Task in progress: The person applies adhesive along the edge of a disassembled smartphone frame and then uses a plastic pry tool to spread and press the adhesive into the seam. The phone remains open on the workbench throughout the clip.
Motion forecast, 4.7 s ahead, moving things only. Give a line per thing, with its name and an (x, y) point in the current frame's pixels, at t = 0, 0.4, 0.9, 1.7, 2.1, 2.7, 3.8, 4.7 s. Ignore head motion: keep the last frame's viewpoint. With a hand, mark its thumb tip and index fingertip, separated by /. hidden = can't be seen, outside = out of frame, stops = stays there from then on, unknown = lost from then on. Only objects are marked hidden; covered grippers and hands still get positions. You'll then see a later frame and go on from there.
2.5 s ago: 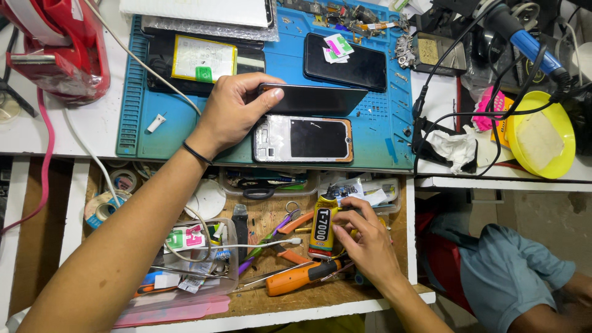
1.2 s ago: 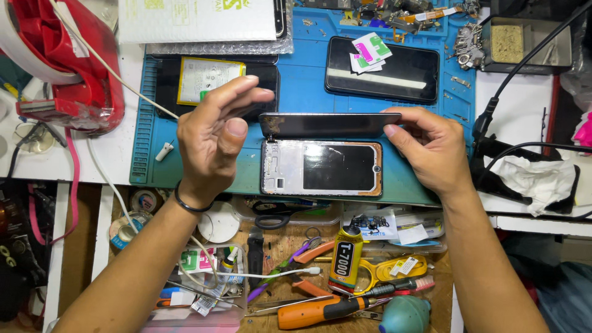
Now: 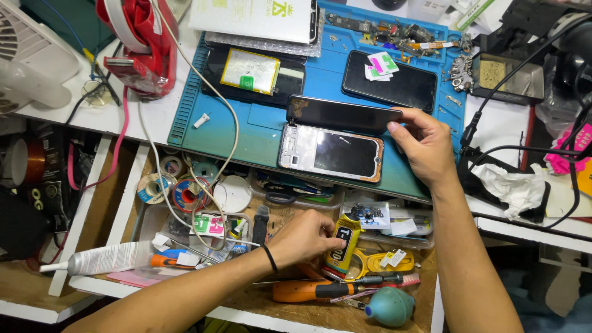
left hand: (343, 246)/(333, 242) (336, 246)/(332, 243) (321, 240)/(323, 244) (174, 160)/(197, 148) (221, 190)/(217, 192) (296, 218)/(307, 213) (316, 222)/(347, 219) (273, 233)/(265, 239)

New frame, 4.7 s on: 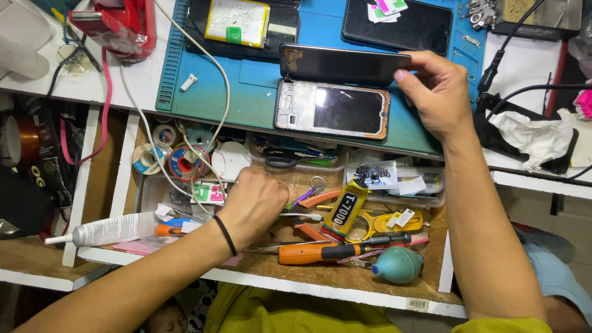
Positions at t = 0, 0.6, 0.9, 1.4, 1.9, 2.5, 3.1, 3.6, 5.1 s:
black pry tool: hidden hidden hidden (258, 127) (248, 76) (292, 66) (296, 65) (297, 66) (301, 66)
left hand: (277, 199)/(270, 204) (281, 198)/(286, 193) (287, 192)/(289, 187) (258, 148)/(262, 124) (268, 114)/(271, 101) (277, 93)/(294, 87) (278, 91)/(296, 86) (279, 90)/(296, 86) (275, 92)/(299, 82)

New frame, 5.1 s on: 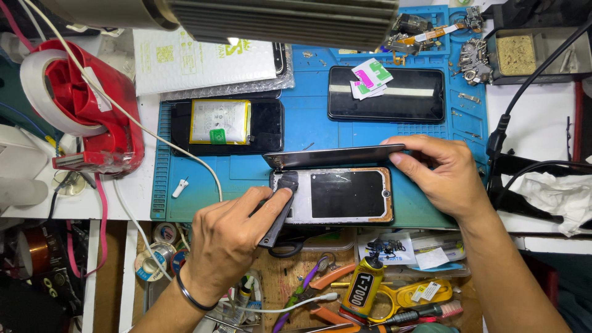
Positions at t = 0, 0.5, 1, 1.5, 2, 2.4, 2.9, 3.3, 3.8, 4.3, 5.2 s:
black pry tool: (278, 211) (275, 211) (275, 211) (275, 212) (274, 211) (275, 212) (193, 262) (262, 297) (279, 237) (279, 218) (276, 217)
left hand: (262, 205)/(285, 191) (272, 209)/(285, 192) (271, 207)/(286, 193) (271, 207)/(286, 194) (271, 207)/(286, 194) (269, 206)/(286, 194) (219, 260)/(222, 244) (268, 301)/(273, 282) (270, 226)/(288, 218) (267, 208)/(288, 200) (266, 209)/(286, 198)

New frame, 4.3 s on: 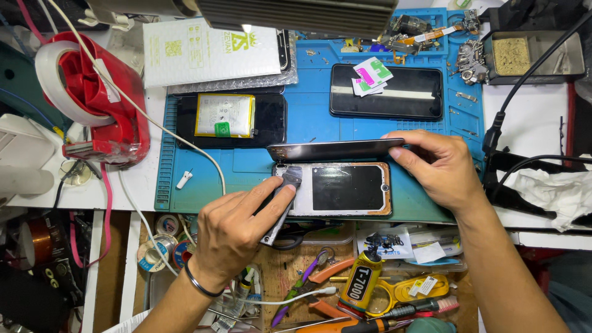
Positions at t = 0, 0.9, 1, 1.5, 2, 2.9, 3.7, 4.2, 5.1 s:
black pry tool: (281, 207) (279, 206) (279, 205) (277, 205) (276, 207) (224, 206) (258, 232) (275, 208) (276, 203)
left hand: (270, 197)/(290, 190) (269, 198)/(288, 188) (269, 197)/(287, 188) (269, 198)/(287, 187) (267, 199)/(286, 188) (231, 206)/(229, 180) (280, 237)/(274, 210) (288, 208)/(287, 193) (286, 204)/(288, 188)

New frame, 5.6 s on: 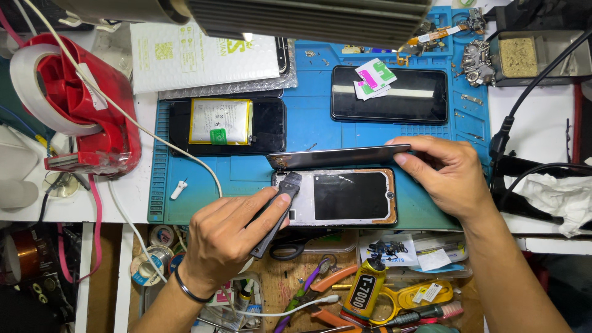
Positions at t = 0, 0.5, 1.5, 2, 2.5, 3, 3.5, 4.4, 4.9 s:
black pry tool: (277, 216) (277, 216) (277, 215) (275, 217) (276, 217) (276, 216) (223, 259) (271, 290) (288, 301)
left hand: (287, 218)/(288, 199) (286, 217)/(288, 200) (286, 216)/(287, 201) (286, 218)/(286, 201) (286, 218)/(287, 201) (286, 216)/(287, 201) (238, 264)/(241, 241) (358, 304)/(322, 291) (374, 302)/(358, 293)

